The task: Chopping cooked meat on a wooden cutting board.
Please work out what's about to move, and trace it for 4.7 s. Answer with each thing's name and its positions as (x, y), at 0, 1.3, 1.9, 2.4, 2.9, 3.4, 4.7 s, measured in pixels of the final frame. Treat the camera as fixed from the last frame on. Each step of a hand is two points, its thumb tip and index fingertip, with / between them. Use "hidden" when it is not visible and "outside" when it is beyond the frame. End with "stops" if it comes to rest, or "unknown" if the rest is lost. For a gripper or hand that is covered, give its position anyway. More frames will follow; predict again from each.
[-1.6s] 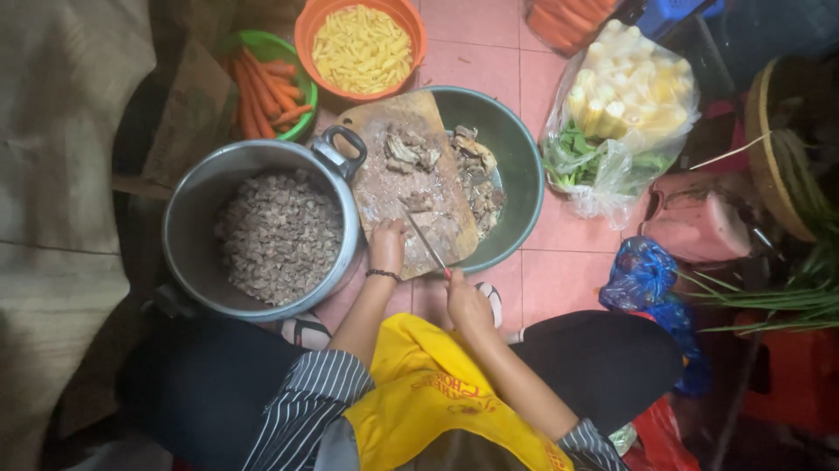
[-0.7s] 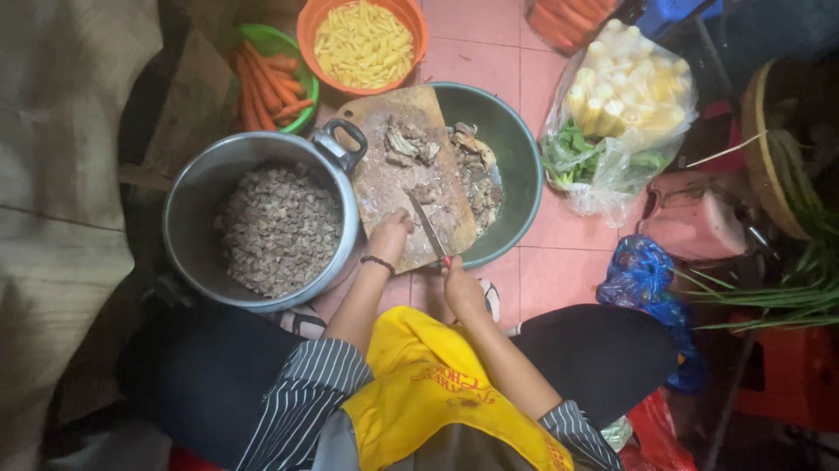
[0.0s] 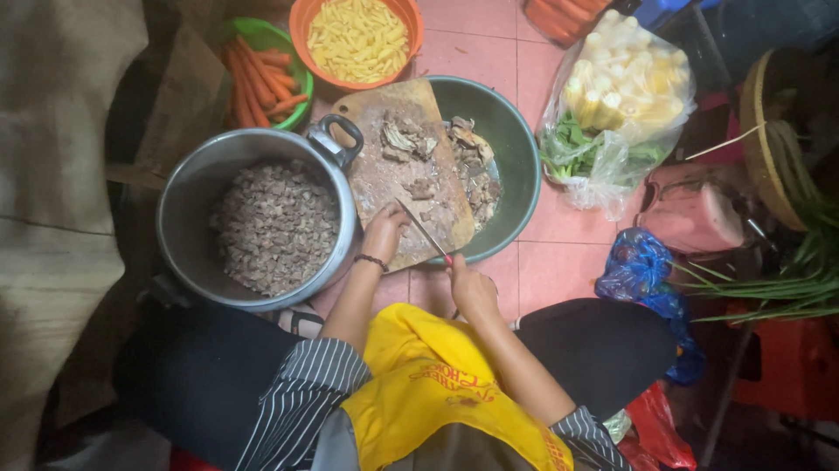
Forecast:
red-handled kitchen knife: (427, 234) (420, 231) (414, 230) (404, 217) (468, 220) (461, 223) (427, 243)
small portion of cooked meat: (404, 218) (401, 224) (400, 225) (398, 211) (421, 196) (305, 185) hidden
brown chunk of cooked meat: (421, 188) (421, 188) (421, 188) (421, 188) (421, 188) (421, 188) (404, 218)
left hand: (401, 229)/(408, 224) (402, 225)/(401, 222) (393, 229)/(398, 222) (395, 218)/(395, 214) (420, 215)/(423, 192) (326, 190)/(326, 189) (400, 214)/(397, 209)
right hand: (450, 271)/(459, 267) (442, 265)/(442, 265) (434, 266)/(440, 265) (432, 242)/(418, 252) (475, 257)/(480, 254) (472, 258)/(480, 258) (445, 281)/(454, 276)

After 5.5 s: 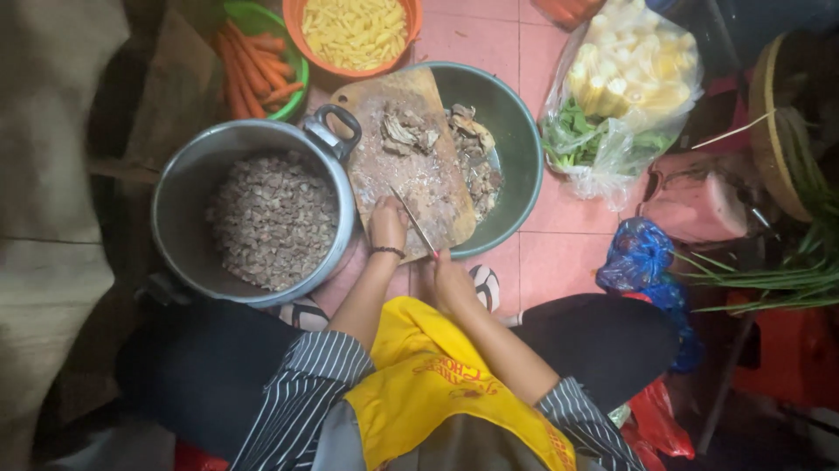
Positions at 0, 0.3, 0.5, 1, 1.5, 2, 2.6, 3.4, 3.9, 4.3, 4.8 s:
red-handled kitchen knife: (416, 225) (424, 229) (452, 229) (431, 224) (424, 221) (430, 235) (422, 229) (420, 218) (420, 233) (434, 255) (426, 239)
right hand: (433, 266)/(441, 257) (441, 264)/(450, 260) (464, 272)/(470, 274) (449, 265)/(456, 265) (442, 259)/(448, 257) (449, 274)/(458, 271) (439, 269)/(450, 265) (434, 248)/(440, 242) (437, 272)/(449, 269) (454, 299)/(465, 297) (445, 280)/(455, 278)

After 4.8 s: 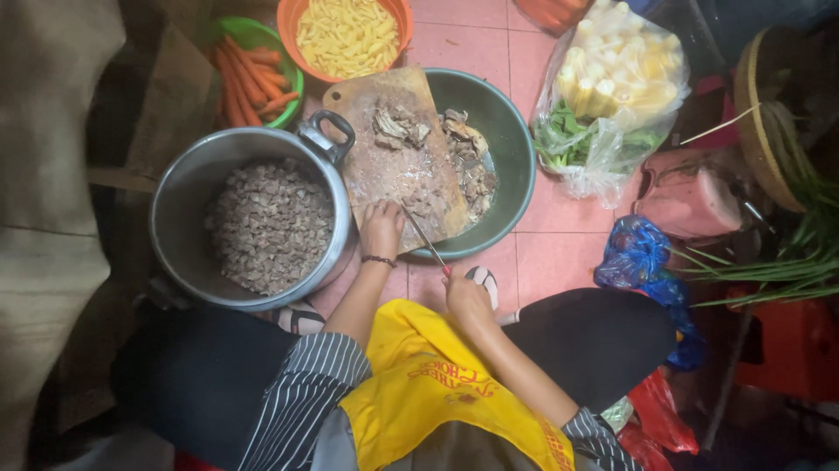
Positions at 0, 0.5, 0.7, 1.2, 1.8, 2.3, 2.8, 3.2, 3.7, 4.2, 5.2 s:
red-handled kitchen knife: (426, 241) (429, 243) (424, 240) (407, 238) (517, 208) (515, 205) (507, 221) (496, 224) (493, 227) (473, 220) (423, 229)
brown chunk of cooked meat: (399, 212) (398, 209) (393, 214) (391, 214) (419, 184) (405, 179) (274, 198) hidden hidden hidden hidden
pale fatty slab of cooked meat: (388, 126) (388, 126) (388, 126) (388, 126) (388, 126) (388, 126) (388, 126) (395, 128) (393, 132) (405, 205) (381, 198)
left hand: (402, 218)/(398, 208) (395, 220)/(393, 209) (388, 220)/(387, 215) (387, 216)/(384, 212) (425, 199)/(423, 186) (409, 187)/(410, 179) (329, 186)/(299, 169) (400, 132)/(400, 126) (398, 133)/(390, 120) (409, 207)/(401, 198) (380, 203)/(379, 193)
right hand: (446, 280)/(457, 279) (444, 281)/(453, 277) (444, 281)/(454, 277) (425, 276)/(434, 269) (527, 249)/(531, 244) (526, 251)/(534, 247) (525, 263)/(532, 260) (515, 263)/(525, 261) (514, 263)/(522, 259) (494, 263)/(501, 255) (443, 267)/(449, 265)

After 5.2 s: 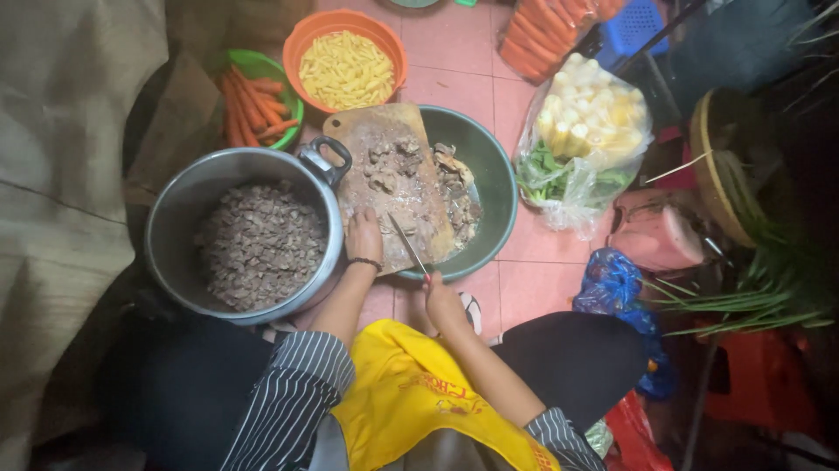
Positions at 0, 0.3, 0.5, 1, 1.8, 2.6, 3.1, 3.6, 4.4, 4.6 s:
red-handled kitchen knife: (409, 247) (418, 256) (439, 252) (431, 262) (424, 258) (410, 250) (418, 265) (435, 255) (430, 269) (431, 268)
pale fatty slab of cooked meat: (370, 216) (368, 210) (382, 219) (394, 230) (392, 228) (385, 223) (386, 222) (404, 226) (370, 216) (372, 224)
left hand: (369, 221)/(368, 212) (379, 213)/(363, 196) (398, 232)/(402, 222) (405, 242)/(402, 235) (400, 236)/(401, 230) (396, 235)/(395, 230) (393, 233)/(395, 219) (413, 241)/(412, 238) (391, 239)/(375, 220) (377, 231)/(373, 216)
right hand: (428, 284)/(433, 282) (433, 294)/(441, 284) (449, 295)/(457, 284) (442, 306)/(450, 300) (441, 290)/(445, 286) (424, 285)/(429, 282) (427, 306)/(437, 293) (447, 291)/(452, 287) (445, 305)/(450, 297) (450, 306)/(453, 303)

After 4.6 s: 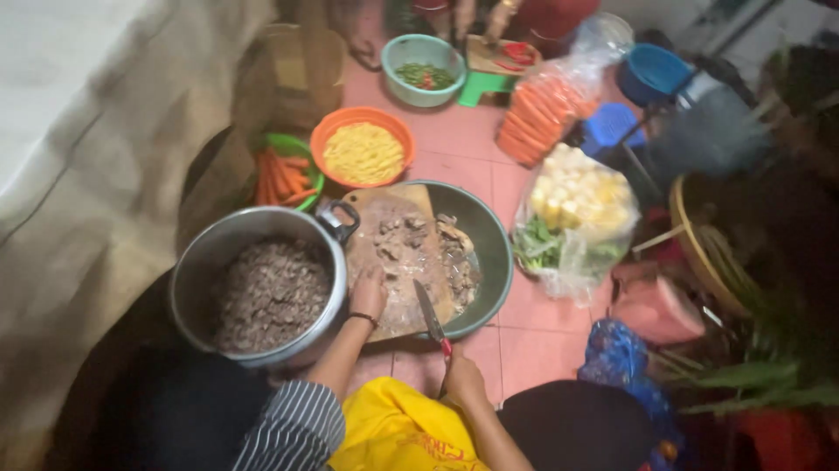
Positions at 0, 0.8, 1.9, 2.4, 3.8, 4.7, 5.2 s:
red-handled kitchen knife: (433, 318) (430, 301) (425, 304) (408, 302) (410, 302) (416, 312) (430, 313)
pale fatty slab of cooked meat: (380, 273) (410, 279) (397, 282) (390, 280) (384, 285) (383, 275) (401, 288)
left hand: (383, 280)/(381, 265) (406, 279)/(408, 275) (394, 278)/(393, 272) (389, 278)/(389, 276) (386, 291)/(381, 280) (383, 275)/(384, 261) (398, 294)/(403, 282)
right hand: (448, 357)/(452, 355) (454, 347)/(454, 337) (445, 347)/(448, 337) (421, 351)/(431, 333) (432, 353)/(438, 335) (422, 362)/(432, 352) (445, 359)/(454, 354)

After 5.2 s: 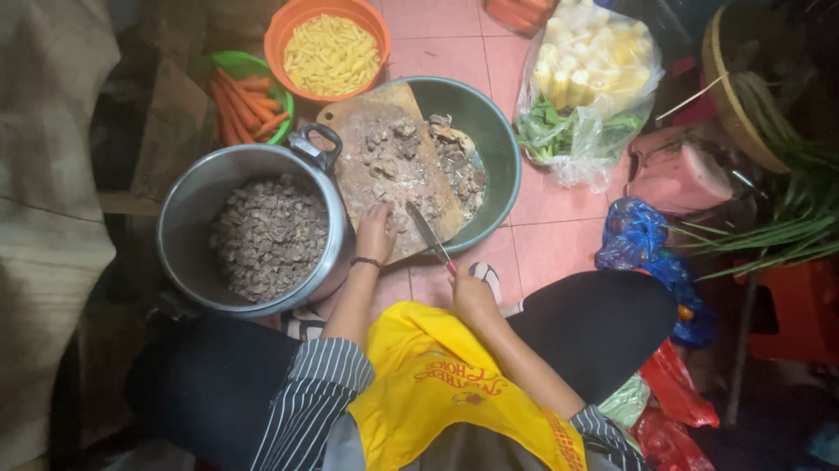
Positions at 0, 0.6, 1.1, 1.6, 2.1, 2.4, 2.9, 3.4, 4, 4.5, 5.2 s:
red-handled kitchen knife: (430, 237) (406, 225) (413, 240) (403, 233) (420, 231) (422, 242) (404, 224) (414, 240) (406, 235) (407, 232) (465, 214)
pale fatty slab of cooked meat: (395, 217) (390, 210) (378, 214) (376, 211) (390, 216) (387, 215) (383, 204) (382, 214) (376, 207) (354, 192) (387, 186)
left hand: (393, 224)/(395, 210) (395, 223)/(394, 220) (378, 216)/(379, 212) (378, 215)/(379, 212) (392, 219)/(386, 212) (382, 220)/(383, 214) (385, 214)/(386, 214) (380, 219)/(382, 216) (382, 216)/(376, 215) (364, 196)/(359, 193) (390, 199)/(390, 188)
right hand: (452, 279)/(461, 272) (431, 267)/(433, 259) (436, 281)/(443, 273) (430, 271)/(435, 263) (439, 282)/(446, 272) (445, 300)/(456, 278) (430, 267)/(433, 255) (435, 280)/(442, 274) (431, 272)/(436, 265) (435, 269)/(438, 264) (481, 255)/(490, 253)

